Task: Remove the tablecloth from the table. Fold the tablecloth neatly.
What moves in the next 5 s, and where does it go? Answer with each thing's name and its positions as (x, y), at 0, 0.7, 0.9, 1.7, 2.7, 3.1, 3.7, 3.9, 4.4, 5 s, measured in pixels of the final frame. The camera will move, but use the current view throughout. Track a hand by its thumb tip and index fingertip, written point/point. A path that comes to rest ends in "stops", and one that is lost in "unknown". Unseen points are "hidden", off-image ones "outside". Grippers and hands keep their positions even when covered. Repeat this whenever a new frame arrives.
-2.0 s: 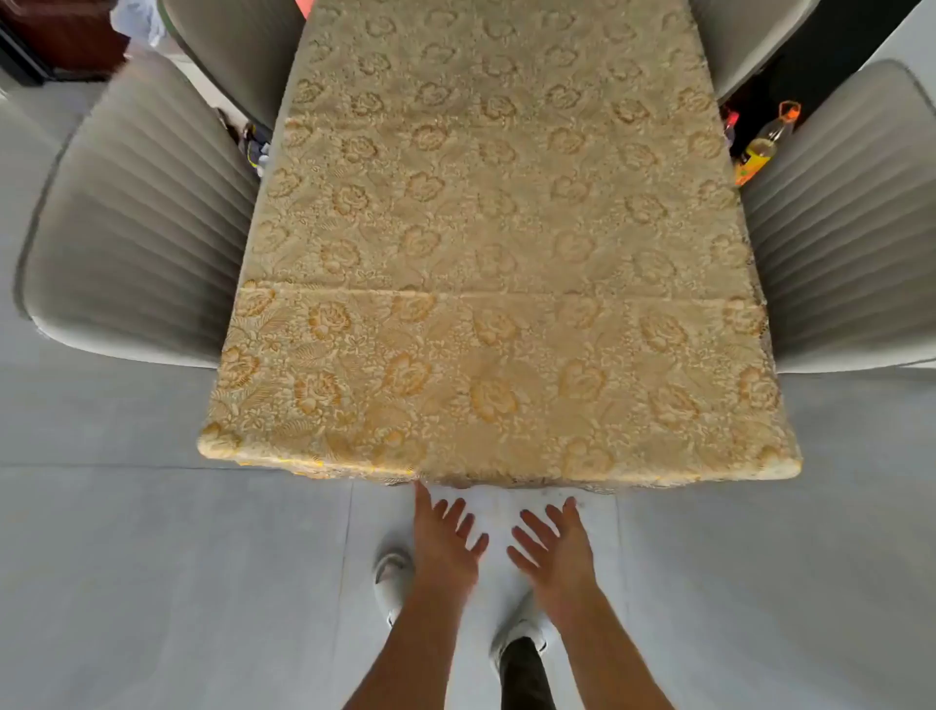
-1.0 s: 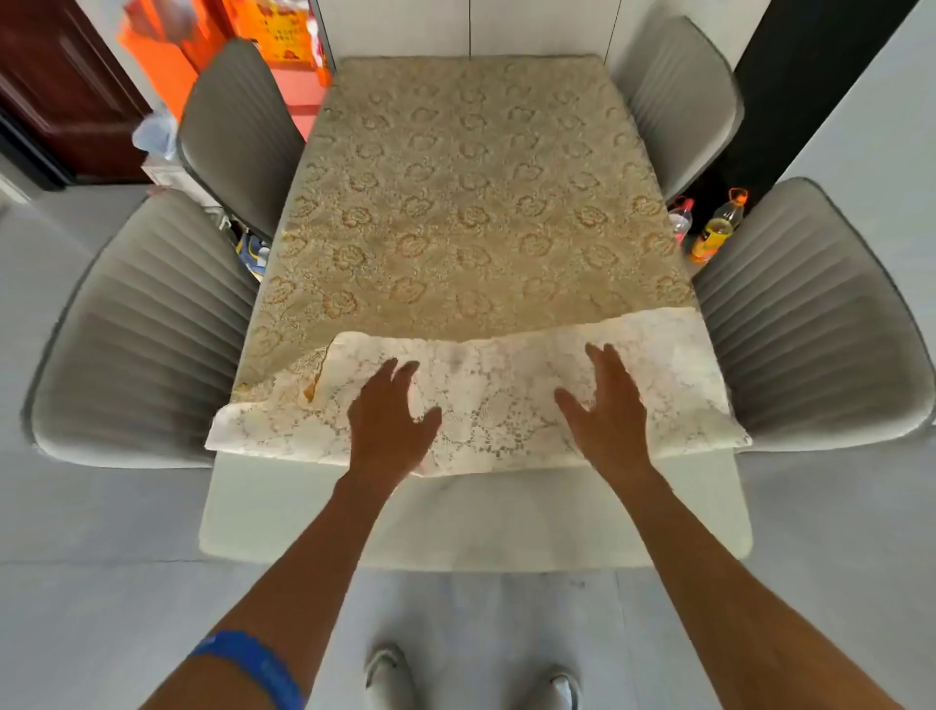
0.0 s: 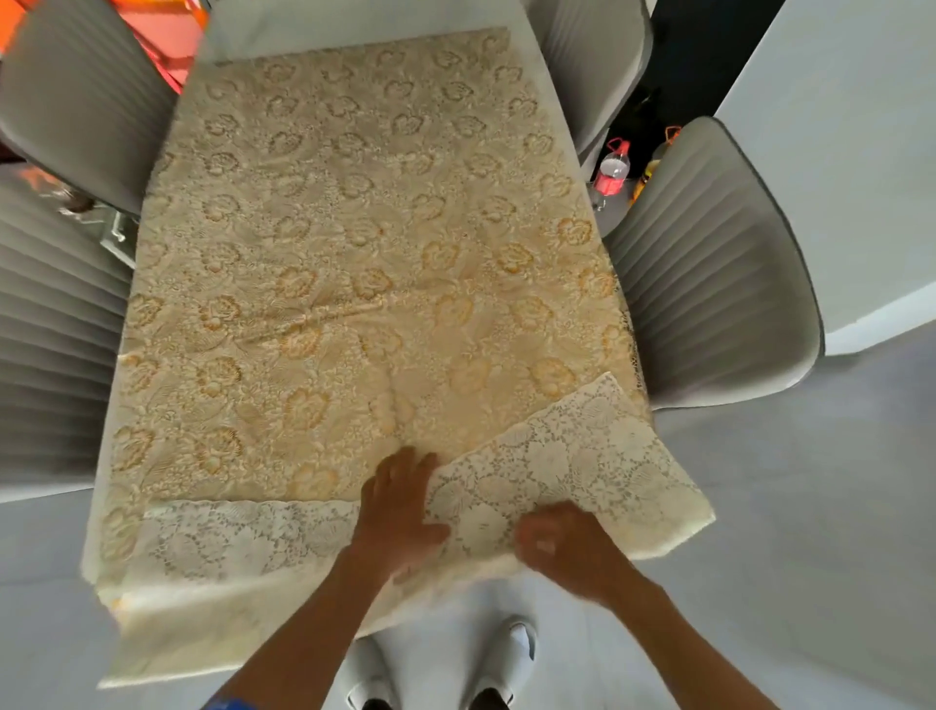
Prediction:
gold and cream lace tablecloth: (373, 322) (390, 275) (389, 302) (370, 438) outside outside hidden outside outside outside
left hand: (452, 522)/(437, 452) (401, 340)/(391, 330) (461, 469)/(455, 437) outside outside outside unknown
right hand: (517, 541)/(520, 548) (637, 434)/(654, 439) (621, 458)/(635, 424) outside unknown

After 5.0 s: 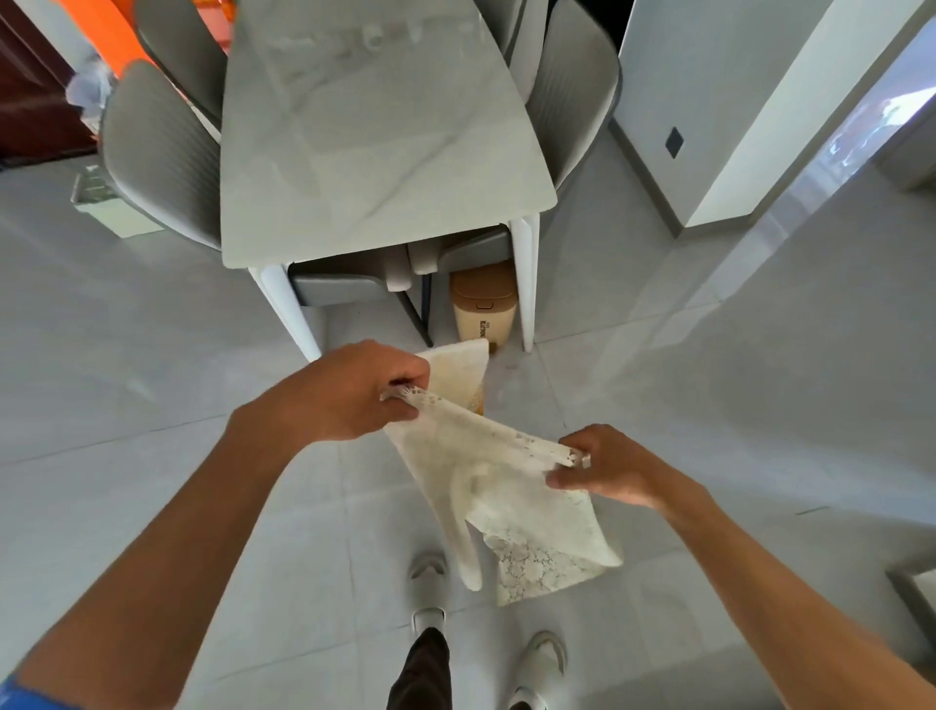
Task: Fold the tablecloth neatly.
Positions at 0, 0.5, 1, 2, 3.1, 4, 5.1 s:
gold and cream lace tablecloth: (497, 476) (505, 488) (507, 487) (505, 462) (567, 545) (603, 567) (548, 535)
left hand: (416, 412)/(413, 406) (459, 444)/(460, 432) (480, 413)/(486, 400) (551, 493)/(551, 495) (562, 624)/(547, 612) (550, 547)/(565, 536) (495, 513)/(508, 472)
right hand: (544, 485)/(555, 480) (543, 473)/(562, 465) (549, 455)/(565, 463) (526, 425)/(552, 435) (656, 580)/(642, 566) (667, 578)/(652, 574) (544, 486)/(538, 480)

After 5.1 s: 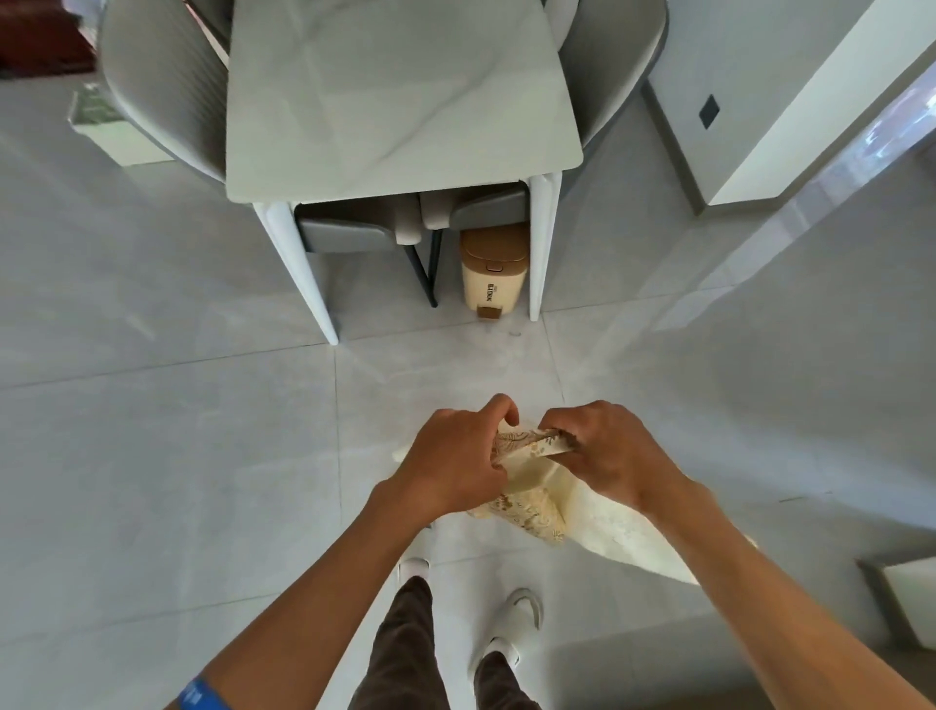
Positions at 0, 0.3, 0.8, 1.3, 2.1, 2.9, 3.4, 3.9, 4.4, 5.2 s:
gold and cream lace tablecloth: (548, 495) (569, 492) (576, 507) (524, 502) (499, 441) (542, 507) (532, 501) (529, 325) (465, 285) (440, 366)
left hand: (496, 468)/(513, 430) (469, 470)/(483, 465) (529, 478)/(547, 478) (474, 500)/(481, 447) (448, 404)/(450, 421) (572, 457)/(552, 420) (505, 376)/(515, 374) (511, 150)/(521, 151) (339, 16)/(360, 0) (168, 138)/(173, 140)
right hand: (548, 446)/(542, 440) (586, 449)/(576, 444) (580, 511)/(575, 468) (523, 449)/(507, 442) (572, 424)/(568, 426) (555, 417)/(558, 446) (535, 423)/(535, 414) (474, 409)/(493, 374) (494, 403)/(522, 356) (614, 427)/(645, 393)

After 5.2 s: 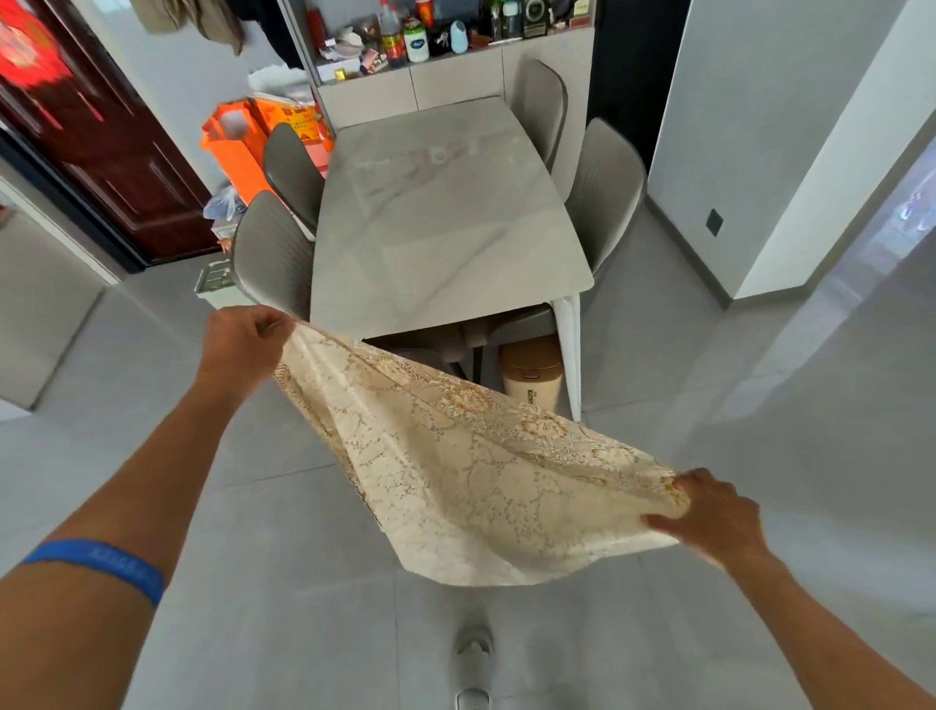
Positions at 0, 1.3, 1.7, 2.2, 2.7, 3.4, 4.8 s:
gold and cream lace tablecloth: (475, 468) (476, 445) (466, 486) (446, 472) (447, 467) (463, 461) (501, 473)
left hand: (289, 323)/(291, 323) (217, 362)/(226, 361) (244, 423)/(276, 422) (262, 424)/(267, 419) (263, 436)/(273, 431) (259, 394)/(291, 388) (342, 487)/(363, 480)
right hand: (641, 519)/(670, 486) (732, 399)/(743, 385) (676, 407)/(642, 403) (636, 424)/(623, 404) (651, 443)/(664, 441) (674, 359)/(676, 359) (657, 378)/(632, 374)

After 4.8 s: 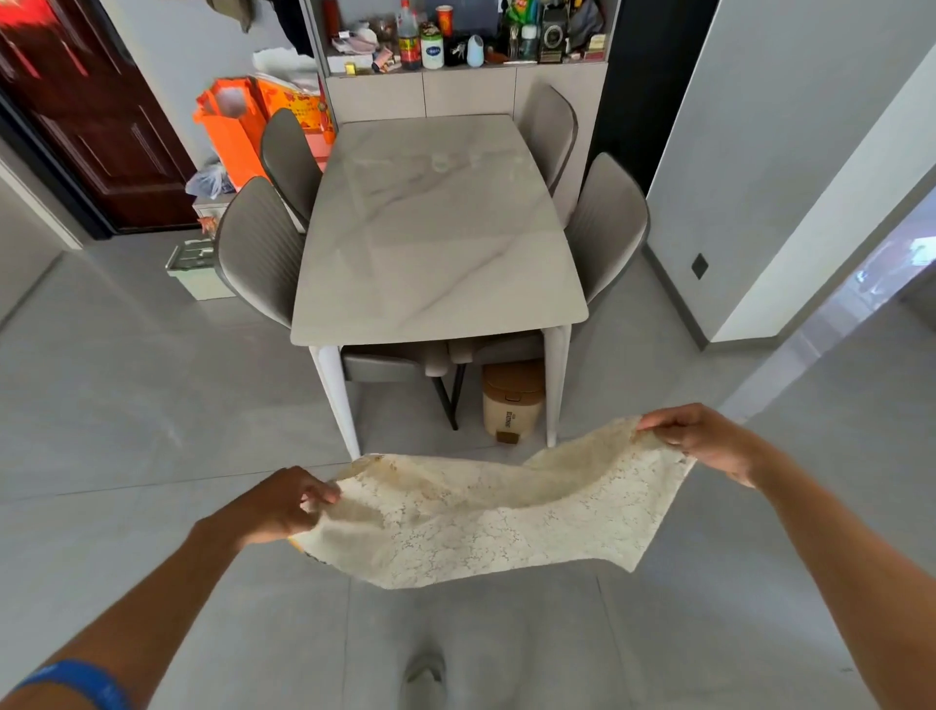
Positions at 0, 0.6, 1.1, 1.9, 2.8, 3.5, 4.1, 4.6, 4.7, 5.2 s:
gold and cream lace tablecloth: (490, 515) (503, 487) (491, 554) (472, 484) (484, 466) (473, 430) (467, 482) (481, 381) (464, 364) outside
left hand: (317, 515)/(340, 509) (433, 470)/(456, 474) (518, 491)/(507, 479) (419, 439)/(447, 431) (364, 399)/(359, 361) (376, 418)/(367, 411) (343, 416)/(341, 405) (343, 321)/(353, 306) (341, 279)/(350, 267) outside
right hand: (657, 430)/(632, 423) (579, 467)/(550, 466) (502, 476)/(491, 467) (618, 508)/(625, 506) (621, 382)/(623, 378) (573, 409)/(583, 397) (595, 429)/(595, 417) (580, 297)/(590, 293) (554, 255)/(556, 252) outside

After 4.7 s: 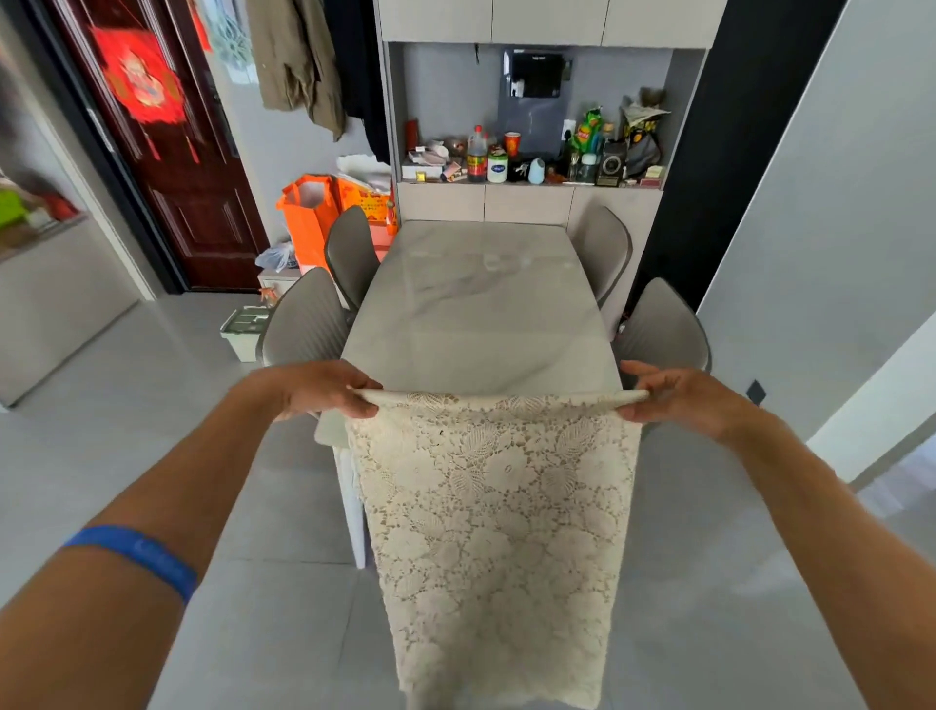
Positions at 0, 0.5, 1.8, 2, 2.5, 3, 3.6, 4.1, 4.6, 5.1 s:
gold and cream lace tablecloth: (497, 542) (479, 134) (485, 334) (482, 336) (481, 335) (480, 337) (479, 313) (481, 304) (478, 327) (482, 334)
left hand: (373, 418)/(385, 400) (382, 105)/(392, 97) (442, 327)/(438, 330) (440, 317)/(430, 322) (436, 315)/(433, 320) (434, 320)/(429, 324) (447, 338)/(450, 329) (440, 337)/(448, 335) (432, 394)/(423, 386) (431, 405)/(422, 404)
right hand: (618, 426)/(619, 418) (594, 122)/(598, 112) (505, 336)/(501, 330) (489, 332)/(491, 325) (486, 338)/(490, 330) (518, 337)/(535, 331) (505, 334)/(507, 329) (527, 339)/(519, 331) (516, 388)/(515, 370) (543, 409)/(550, 405)

